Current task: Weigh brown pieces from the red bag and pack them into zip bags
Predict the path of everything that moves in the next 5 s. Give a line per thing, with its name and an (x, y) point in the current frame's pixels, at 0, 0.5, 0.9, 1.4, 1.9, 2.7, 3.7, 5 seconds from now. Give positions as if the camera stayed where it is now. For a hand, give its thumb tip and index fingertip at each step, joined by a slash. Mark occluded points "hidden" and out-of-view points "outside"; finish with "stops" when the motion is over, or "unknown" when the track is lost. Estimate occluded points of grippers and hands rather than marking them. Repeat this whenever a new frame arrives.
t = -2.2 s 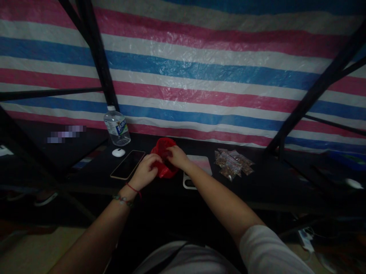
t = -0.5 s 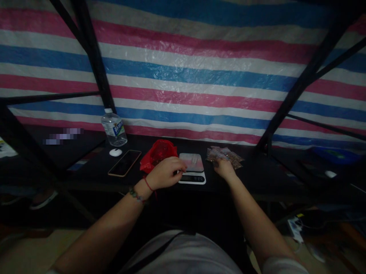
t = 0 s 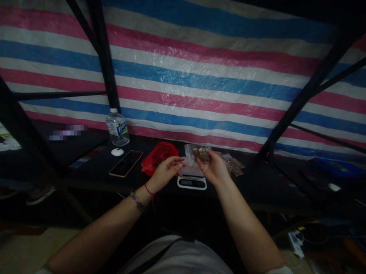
red plastic bag: (160, 156) (160, 156) (160, 156) (160, 156) (160, 156) (160, 156) (163, 161) (159, 165)
clear zip bag: (197, 155) (183, 169) (186, 176) (182, 176) (182, 178) (182, 177) (171, 154) (163, 153)
left hand: (183, 165)/(184, 162) (176, 164)/(174, 168) (181, 176)/(177, 182) (183, 173)/(181, 178) (186, 175)/(183, 181) (174, 173)/(173, 178) (157, 165)/(156, 162) (151, 159)/(156, 153)
right hand: (207, 150)/(204, 149) (192, 167)/(190, 167) (188, 177)/(186, 165) (177, 181)/(176, 171) (180, 179)/(175, 176) (187, 177)/(190, 184) (178, 154)/(178, 153) (168, 149)/(166, 149)

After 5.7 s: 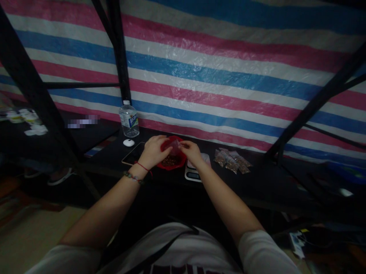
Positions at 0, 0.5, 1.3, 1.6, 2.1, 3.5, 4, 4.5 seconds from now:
red plastic bag: (172, 156) (178, 151) stops
clear zip bag: (175, 147) (178, 154) (190, 175) (198, 168) (197, 182) (224, 174) stops
left hand: (171, 148)/(170, 140) (175, 150)/(174, 150) (190, 167)/(190, 167) (192, 165)/(190, 164) (194, 174)/(194, 175) (189, 168)/(189, 171) (189, 165)/(189, 166) (189, 159)/(186, 162)
right hand: (178, 147)/(178, 144) (182, 151)/(181, 151) (197, 166)/(196, 165) (206, 159)/(203, 161) (196, 174)/(195, 173) (218, 161)/(221, 159) unknown

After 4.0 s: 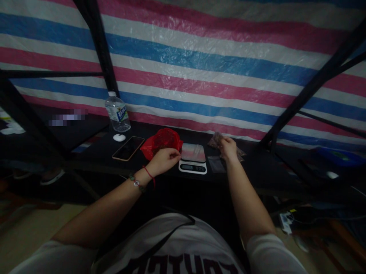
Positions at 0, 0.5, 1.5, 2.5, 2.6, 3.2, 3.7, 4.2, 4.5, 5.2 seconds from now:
clear zip bag: hidden (188, 154) (185, 157) (183, 164) (184, 165) (183, 168) (183, 161) (180, 149) (169, 141) (163, 141)
left hand: (181, 157)/(181, 158) (180, 151)/(178, 154) (179, 158)/(178, 161) (187, 162)/(182, 167) (187, 163)/(183, 167) (181, 166)/(180, 171) (176, 161)/(175, 166) (167, 142)/(168, 144) (158, 145)/(158, 143) (150, 143)/(156, 136)

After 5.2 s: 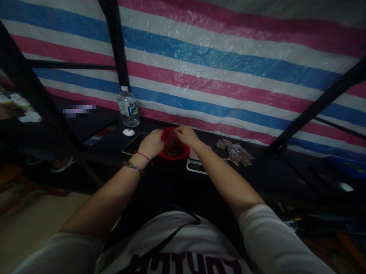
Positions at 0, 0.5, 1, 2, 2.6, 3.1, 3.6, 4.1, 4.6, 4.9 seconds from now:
red plastic bag: (173, 146) (174, 145) (181, 142) stops
clear zip bag: (172, 139) (176, 136) (196, 149) (210, 175) (223, 158) stops
clear zip bag: hidden hidden hidden hidden hidden (236, 153) (207, 160) (202, 163) (197, 162) (194, 164)
left hand: (161, 140)/(166, 133) (166, 137)/(168, 130) (188, 153)/(187, 139) (197, 169)/(195, 170) (192, 162)/(191, 163) (191, 161)/(191, 162) (198, 165)/(196, 167) (198, 165)/(192, 168) (194, 161)/(188, 165) (194, 162)/(188, 166)
right hand: (176, 130)/(174, 132) (183, 130)/(181, 131) (199, 151)/(197, 145) (205, 166)/(204, 166) (229, 159)/(230, 160) (237, 157)/(237, 155) (218, 152)/(214, 155) (208, 156)/(203, 157) (202, 166)/(200, 158) (199, 163)/(200, 156)

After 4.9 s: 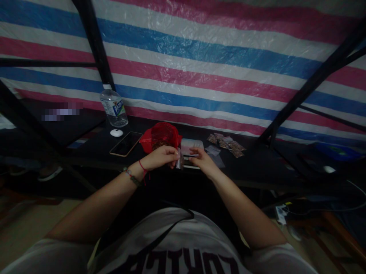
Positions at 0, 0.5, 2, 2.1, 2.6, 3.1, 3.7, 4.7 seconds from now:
clear zip bag: (183, 160) (184, 166) (166, 136) (161, 139) (159, 135) (166, 132) (190, 154) (228, 157)
left hand: (182, 158)/(176, 162) (189, 164)/(185, 168) (155, 138)/(155, 134) (154, 140)/(154, 134) (147, 134)/(150, 126) (156, 134)/(156, 124) (183, 157)/(184, 144) (181, 158)/(183, 157)
right hand: (188, 158)/(189, 151) (183, 167)/(181, 172) (171, 137)/(171, 132) (168, 136)/(167, 133) (169, 128)/(167, 129) (176, 127)/(173, 127) (195, 149)/(194, 151) (228, 151)/(230, 148)

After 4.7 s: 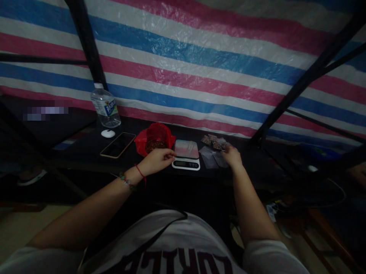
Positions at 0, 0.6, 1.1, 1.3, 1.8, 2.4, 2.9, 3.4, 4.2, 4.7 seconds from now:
clear zip bag: hidden (223, 145) (223, 140) (199, 142) (182, 161) (179, 164) (180, 166) (176, 157) (157, 134) (158, 133)
left hand: (175, 159)/(177, 158) (175, 160)/(177, 160) (174, 157)/(175, 158) (176, 154)/(176, 151) (179, 161)/(174, 166) (182, 162)/(179, 166) (176, 167)/(174, 171) (168, 154)/(168, 159) (143, 138)/(148, 131) (147, 139)/(150, 130)
right hand: (221, 152)/(223, 149) (214, 146)/(218, 142) (224, 136)/(222, 136) (207, 141)/(204, 139) (188, 152)/(186, 151) (180, 165)/(180, 171) (184, 164)/(186, 170) (181, 161)/(179, 150) (162, 128)/(159, 128) (166, 128)/(163, 129)

